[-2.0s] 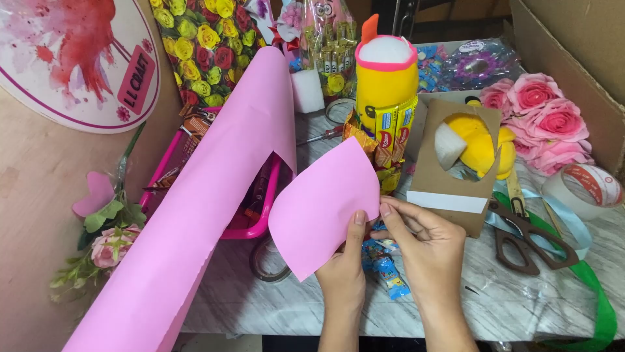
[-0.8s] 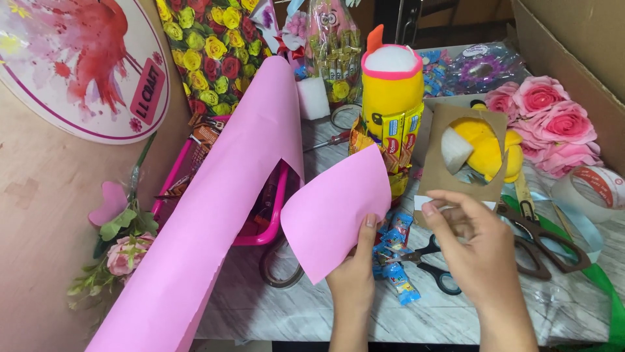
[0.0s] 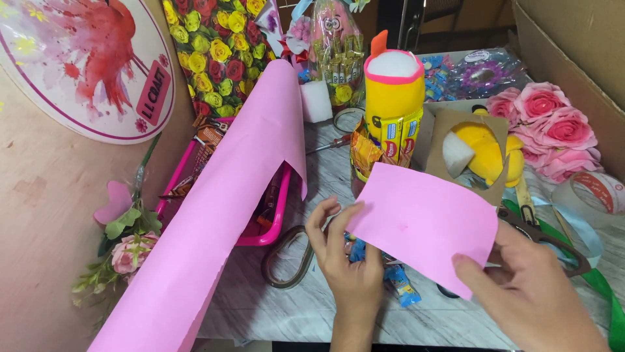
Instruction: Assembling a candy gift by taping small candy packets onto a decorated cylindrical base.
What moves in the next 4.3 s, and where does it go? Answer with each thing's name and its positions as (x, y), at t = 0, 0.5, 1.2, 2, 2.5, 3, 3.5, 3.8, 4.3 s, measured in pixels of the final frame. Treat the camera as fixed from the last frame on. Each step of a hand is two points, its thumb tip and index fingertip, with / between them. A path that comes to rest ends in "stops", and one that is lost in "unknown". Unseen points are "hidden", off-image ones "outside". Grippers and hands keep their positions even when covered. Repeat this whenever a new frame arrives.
small pink paper sheet: (425, 225) (490, 195) (476, 180) (464, 171) (455, 168) (454, 168) (454, 168) (448, 167) (444, 167)
cylindrical gift base with yellow plush and snacks: (391, 127) (389, 134) (357, 150) (353, 160) (362, 165) (360, 164) (359, 154) stops
small white tape backing scrap: (436, 222) (445, 232) stops
left hand: (368, 228)/(364, 206) (396, 196)/(339, 139) (398, 198)/(318, 171) (384, 207)/(318, 177) (381, 221)/(327, 188) (397, 221)/(324, 183) (384, 212)/(329, 173) (394, 209)/(328, 156) (358, 206)/(330, 155)
right hand: (458, 264)/(451, 211) (525, 222)/(523, 200) (498, 212)/(503, 190) (480, 209)/(492, 182) (464, 206)/(478, 177) (461, 207)/(475, 179) (465, 207)/(474, 187) (463, 206)/(474, 184) (464, 203)/(470, 188)

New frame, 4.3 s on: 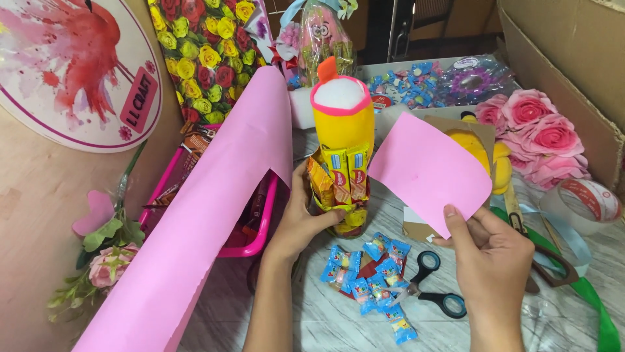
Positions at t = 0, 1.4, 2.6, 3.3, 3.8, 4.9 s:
small pink paper sheet: (430, 173) (445, 172) (367, 173) (350, 171) (343, 176) (326, 178)
cylindrical gift base with yellow plush and snacks: (342, 156) (353, 151) (356, 152) (359, 152) (344, 156) (338, 154)
left hand: (342, 213)/(316, 161) (365, 207)/(323, 159) (359, 207)/(373, 215) (334, 194)/(338, 185) (316, 181)/(276, 150) (339, 198)/(318, 188)
right hand: (450, 210)/(456, 194) (472, 211)/(483, 193) (395, 224)/(405, 185) (382, 186)/(379, 152) (377, 195)/(379, 176) (363, 188)/(366, 190)

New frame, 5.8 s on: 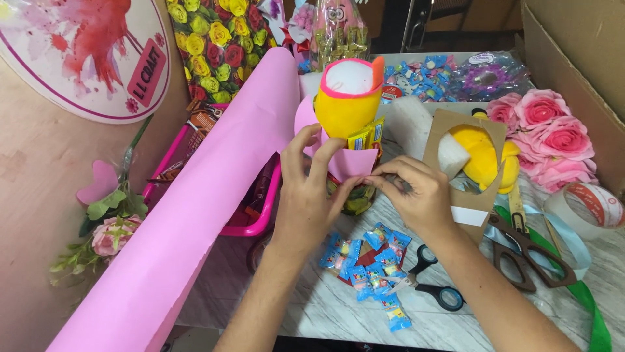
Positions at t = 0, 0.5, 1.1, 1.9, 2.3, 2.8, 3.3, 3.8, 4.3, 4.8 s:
small pink paper sheet: (332, 156) (331, 157) (328, 153) (323, 146) (349, 160) (350, 166) (363, 161) (378, 166) (380, 158) (391, 158)
cylindrical gift base with yellow plush and snacks: (350, 137) (350, 137) (350, 137) (347, 137) (355, 138) (354, 144) (366, 141) (376, 141) (369, 137) (367, 136)
left hand: (356, 176)/(342, 138) (354, 177)/(345, 144) (363, 168)/(359, 157) (369, 172)/(368, 163) (362, 170)/(345, 145) (320, 173)/(313, 155) (336, 180)/(335, 179) (356, 193)/(353, 190) (365, 189)/(361, 187) (375, 209)/(363, 191)
right hand: (370, 172)/(372, 174) (350, 201)/(385, 138) (348, 201)/(385, 136) (352, 205)/(383, 152) (356, 208)/(387, 147) (357, 211)/(381, 152) (351, 207)/(381, 143) (348, 210)/(392, 139) (365, 201)/(379, 185) (367, 196)/(373, 190)

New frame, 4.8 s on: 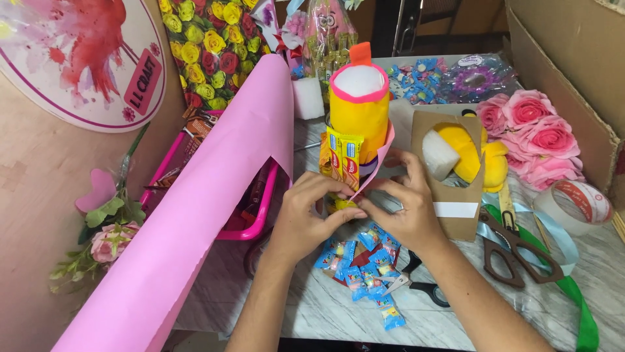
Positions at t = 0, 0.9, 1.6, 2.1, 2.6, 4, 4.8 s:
small pink paper sheet: (380, 159) (358, 160) (360, 154) (357, 156) (358, 160) (353, 167) (357, 171)
left hand: (365, 209)/(353, 192) (340, 189)/(340, 184) (339, 189)/(341, 182) (347, 186)/(339, 176) (343, 182)/(344, 176) (332, 188)/(335, 186) (343, 203)/(343, 194)
right hand: (358, 196)/(364, 191) (347, 177)/(370, 133) (348, 178)/(370, 125) (352, 180)/(373, 132) (374, 156)/(397, 114) (335, 210)/(368, 146) (340, 215)/(367, 151)

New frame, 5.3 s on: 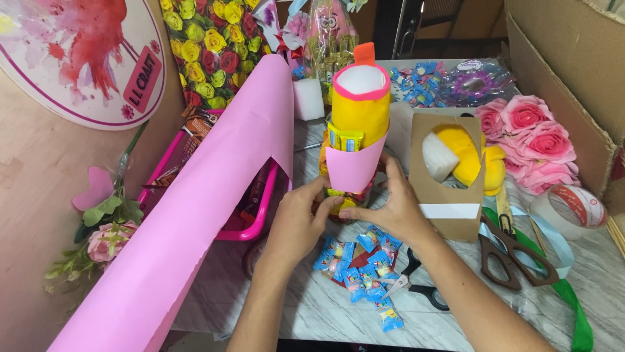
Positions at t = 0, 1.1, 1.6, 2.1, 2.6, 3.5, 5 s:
small pink paper sheet: (353, 168) (335, 164) (331, 162) (332, 158) (316, 156) (312, 130) (318, 128)
cylindrical gift base with yellow plush and snacks: (356, 143) (346, 141) (342, 140) (349, 135) (341, 137) (349, 142) (352, 140)
left hand: (336, 201)/(336, 196) (362, 185)/(316, 141) (354, 184)/(309, 146) (351, 182)/(314, 140) (324, 172)/(310, 140) (322, 134)/(310, 98) (351, 188)/(318, 142)
right hand: (338, 215)/(371, 151) (358, 195)/(369, 148) (352, 194)/(372, 144) (344, 201)/(371, 145) (331, 206)/(374, 144) (369, 136)/(386, 89) (353, 188)/(374, 142)

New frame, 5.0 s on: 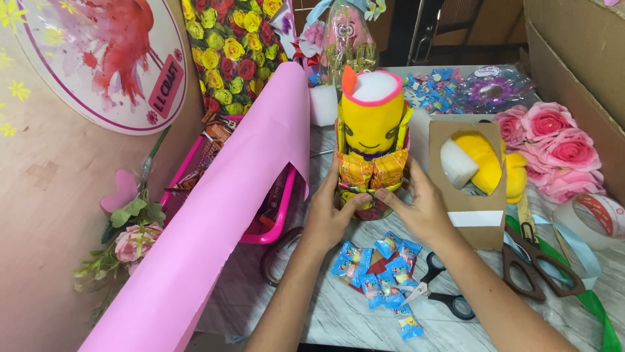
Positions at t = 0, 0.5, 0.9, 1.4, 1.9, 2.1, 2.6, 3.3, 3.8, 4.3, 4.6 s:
small pink paper sheet: (338, 135) (336, 130) (407, 136) stops
blue candy packet: (387, 244) (387, 244) (405, 237) (434, 230) (411, 226) (409, 231) (403, 238) (425, 229) (405, 244) (403, 235) (404, 235)
blue candy packet: (345, 259) (345, 259) (345, 259) (345, 259) hidden hidden hidden (345, 241) (394, 229) (396, 226) (396, 235)
left hand: (372, 195)/(339, 149) (375, 193)/(334, 151) (365, 233)/(335, 192) (390, 259)/(383, 236) (413, 235)/(408, 223) (409, 238)/(406, 229) (399, 245)/(400, 234) (360, 241)/(360, 225) (400, 235)/(394, 225) (393, 234)/(389, 205) (395, 236)/(397, 232)
right hand: (374, 194)/(394, 149) (375, 242)/(401, 198) (389, 250)/(397, 239) (424, 242)/(430, 220) (426, 244)/(424, 212) (415, 241)/(415, 218) (407, 244)/(410, 226) (429, 232)/(426, 220) (405, 262)/(403, 238) (412, 246)/(408, 226) (413, 224)/(403, 216)

